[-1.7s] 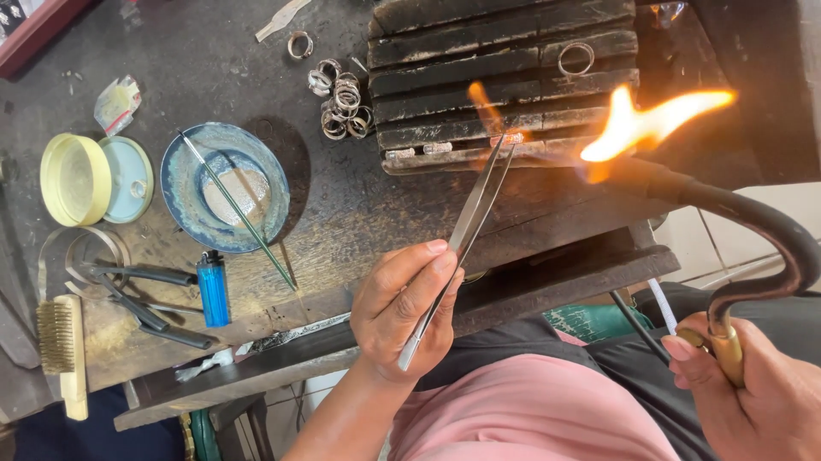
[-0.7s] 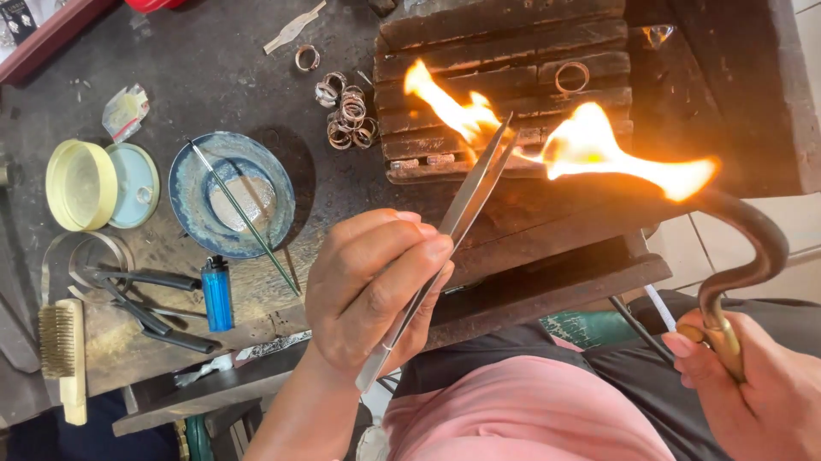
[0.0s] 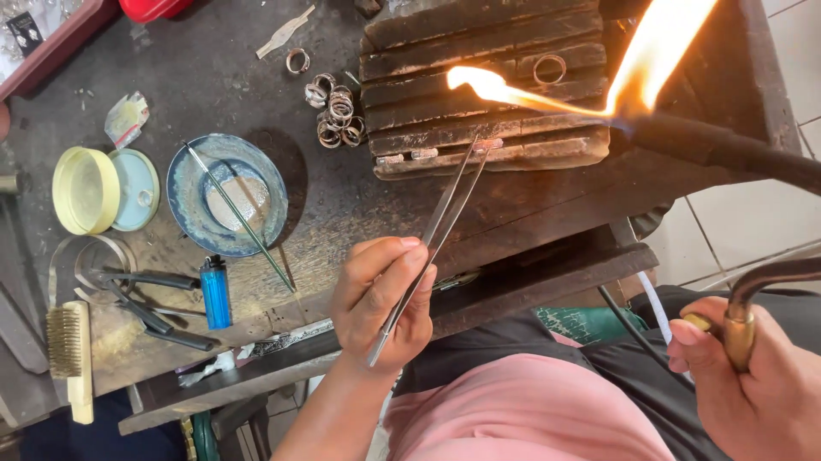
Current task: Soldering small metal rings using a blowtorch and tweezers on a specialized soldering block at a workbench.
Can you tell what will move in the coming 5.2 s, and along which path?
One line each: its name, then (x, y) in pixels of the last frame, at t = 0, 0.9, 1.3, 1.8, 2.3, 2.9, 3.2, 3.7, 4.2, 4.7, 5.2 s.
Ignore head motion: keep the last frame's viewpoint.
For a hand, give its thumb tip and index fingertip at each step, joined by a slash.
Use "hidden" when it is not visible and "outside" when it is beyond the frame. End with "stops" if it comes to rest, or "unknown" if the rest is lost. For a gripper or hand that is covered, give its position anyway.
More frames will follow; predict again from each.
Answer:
steel tweezers: (430, 251) (423, 251) (421, 254) (426, 252) (433, 270) (448, 261) (451, 258) (461, 261) stops
curved blowtorch with brass handle: (806, 173) (796, 169) (738, 199) (750, 188) (728, 193) (731, 196) (712, 207) (736, 203) (735, 214) (768, 189) (735, 208)
left hand: (426, 271)/(420, 257) (422, 268)/(416, 251) (420, 274)/(412, 253) (424, 270)/(421, 254) (435, 292)/(426, 276) (452, 281)/(448, 272) (453, 279)/(454, 272) (460, 275)/(466, 273) stops
right hand: (687, 322)/(684, 328) (688, 314)/(691, 316) (667, 321)/(669, 314) (667, 316)/(668, 318) (662, 320)/(660, 305) (658, 323)/(665, 330) (656, 326)/(663, 319) (665, 323)/(669, 325) (662, 329)/(665, 331) (675, 318)/(676, 326) (660, 326)/(666, 322)

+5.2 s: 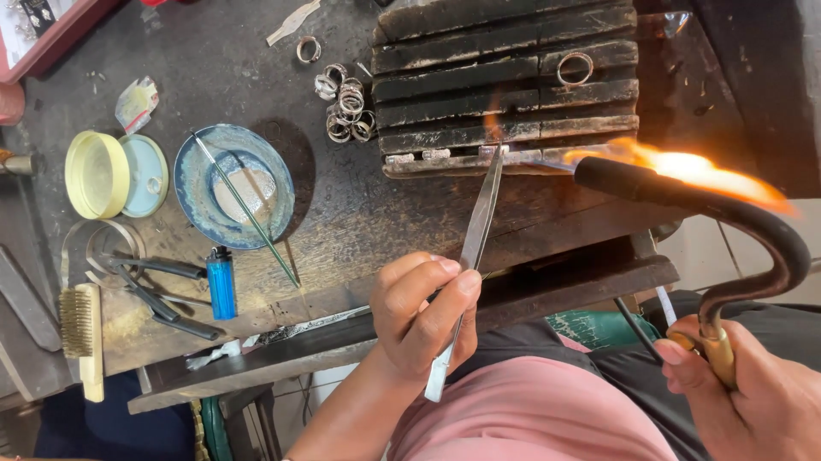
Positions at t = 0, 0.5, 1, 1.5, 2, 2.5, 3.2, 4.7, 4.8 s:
steel tweezers: (468, 268) (463, 270) (466, 269) (459, 274) (452, 271) (461, 269) (461, 263) (466, 269) (466, 270)
curved blowtorch with brass handle: (765, 225) (801, 222) (769, 225) (782, 226) (770, 226) (763, 229) (771, 234) (754, 239) (764, 236)
left hand: (466, 285)/(471, 282) (461, 286)/(462, 285) (468, 287)/(470, 280) (460, 300)/(454, 290) (455, 296)/(452, 290) (462, 294)/(463, 284) (461, 286)/(460, 273) stops

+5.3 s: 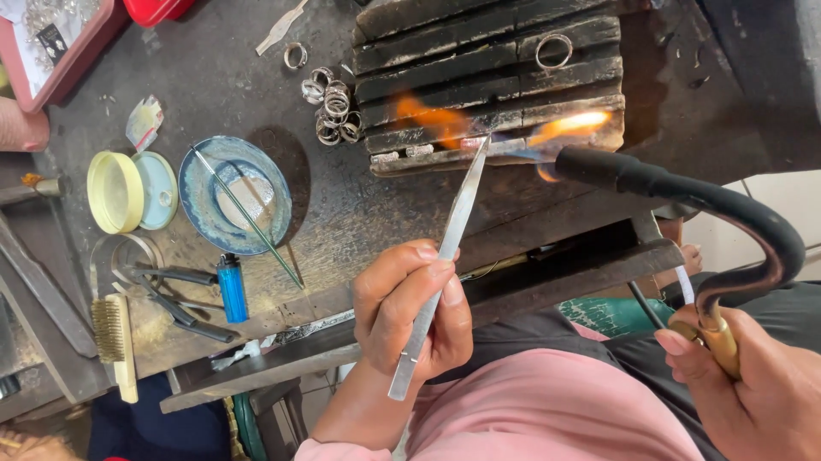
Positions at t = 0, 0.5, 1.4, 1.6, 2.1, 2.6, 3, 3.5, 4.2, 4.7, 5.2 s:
curved blowtorch with brass handle: (762, 222) (755, 222) (780, 222) (790, 213) (750, 197) (760, 203) (772, 201) stops
left hand: (446, 283)/(441, 267) (448, 284)/(444, 268) (447, 286)/(443, 270) (442, 294)/(433, 285) (464, 291)/(449, 282) (464, 287)/(449, 278) stops

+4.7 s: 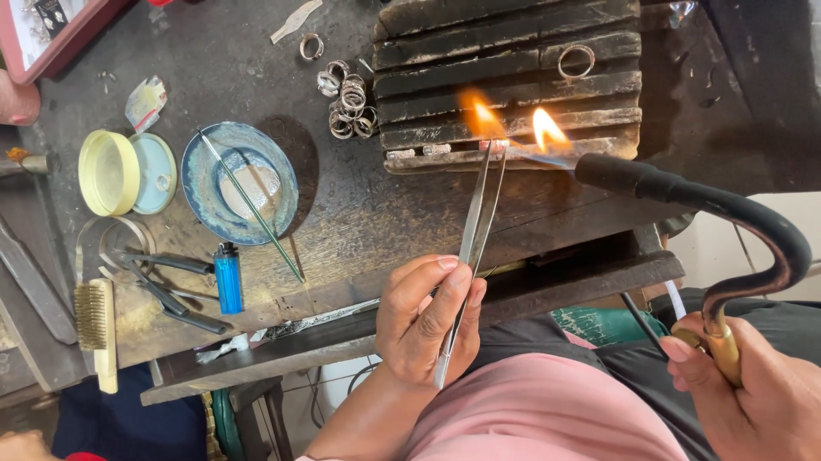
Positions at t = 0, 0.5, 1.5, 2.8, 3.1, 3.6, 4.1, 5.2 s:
curved blowtorch with brass handle: (770, 222) (770, 223) (770, 218) (764, 221) (770, 218) (771, 219) (790, 209) (760, 207)
right hand: (675, 341)/(683, 341) (676, 342)/(682, 339) (682, 339)/(683, 340) (678, 338)/(683, 339) (681, 337)/(685, 338) (681, 338)/(687, 336) (690, 334)/(693, 332) (680, 335)/(684, 336)

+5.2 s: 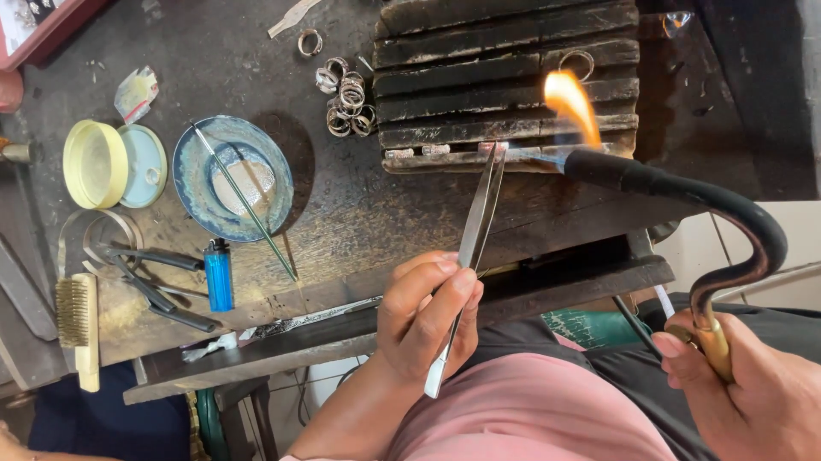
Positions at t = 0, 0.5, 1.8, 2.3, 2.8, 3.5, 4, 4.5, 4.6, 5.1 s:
steel tweezers: (466, 265) (466, 265) (466, 263) (466, 263) (465, 265) (429, 257) (415, 244) (384, 227) (390, 227) (388, 238)
curved blowtorch with brass handle: (749, 214) (748, 211) (746, 213) (744, 215) (750, 215) (803, 185) (801, 119) (781, 52) (782, 54) (787, 63)
left hand: (473, 289)/(467, 277) (471, 289)/(465, 277) (471, 286)/(465, 275) (471, 286)/(465, 274) (471, 287)/(465, 276) (431, 283)/(420, 270) (411, 269)/(402, 254) (379, 249)/(369, 230) (385, 252)/(375, 234) (391, 254)/(379, 237)
right hand: (670, 338)/(674, 339) (666, 335)/(670, 345) (665, 336)/(669, 343) (666, 338)/(670, 339) (667, 337)/(673, 341) (694, 314)/(692, 335) (722, 288)/(720, 299) (716, 244)/(706, 296) (710, 242)/(706, 302) (697, 276)/(690, 337)

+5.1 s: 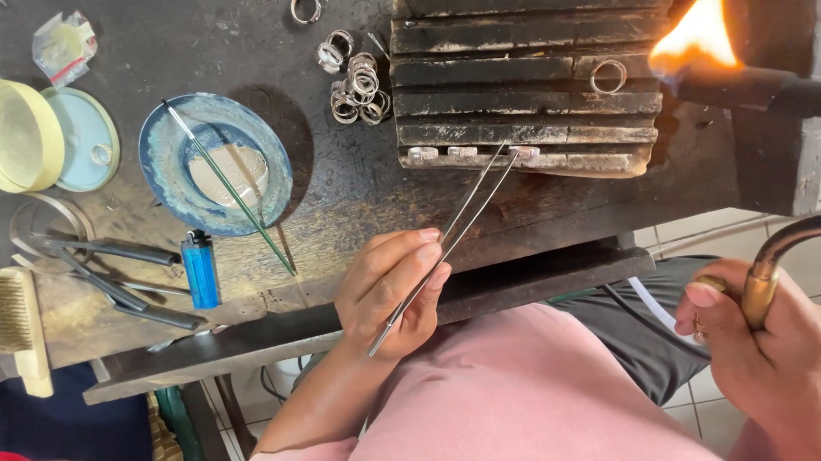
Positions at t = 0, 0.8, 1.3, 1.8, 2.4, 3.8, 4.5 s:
steel tweezers: (440, 252) (437, 250) (440, 251) (453, 251) (412, 271) (445, 274) (453, 278)
curved blowtorch with brass handle: (803, 97) (820, 169) outside outside (757, 208) (793, 230) (751, 240)
left hand: (440, 268)/(433, 253) (438, 268)/(429, 251) (442, 266)/(431, 252) (454, 268)/(446, 250) (418, 287)/(405, 271) (451, 290)/(439, 273) (459, 294)/(449, 279)
right hand: (699, 279)/(684, 328) (684, 305)/(685, 317) (689, 304)/(684, 312) (683, 300)/(680, 316) (655, 336)/(658, 333) (652, 347)/(652, 349) (647, 348)/(648, 354)

